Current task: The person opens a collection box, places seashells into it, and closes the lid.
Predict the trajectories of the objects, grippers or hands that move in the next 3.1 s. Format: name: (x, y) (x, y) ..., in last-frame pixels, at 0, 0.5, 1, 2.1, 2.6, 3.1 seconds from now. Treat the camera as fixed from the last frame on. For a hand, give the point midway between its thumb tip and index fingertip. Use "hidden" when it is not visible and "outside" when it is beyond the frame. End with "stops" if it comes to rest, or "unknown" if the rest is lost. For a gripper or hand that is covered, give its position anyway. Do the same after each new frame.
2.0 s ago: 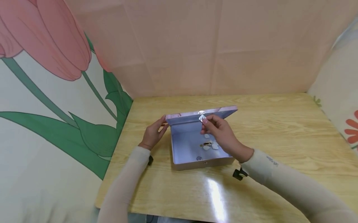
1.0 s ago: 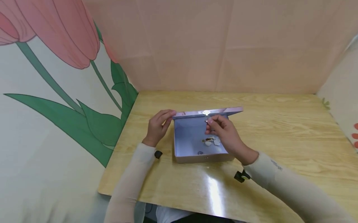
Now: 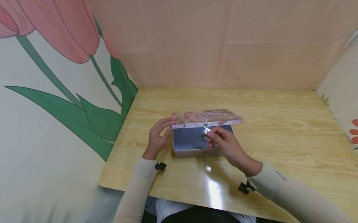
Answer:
pink tin box with hinged lid: (204, 133) (205, 132) (205, 132) (209, 124) stops
left hand: (180, 125) (181, 132) (181, 139) (186, 131) (187, 134) (187, 134)
right hand: (214, 135) (215, 143) (213, 150) (215, 142) (215, 146) (215, 147)

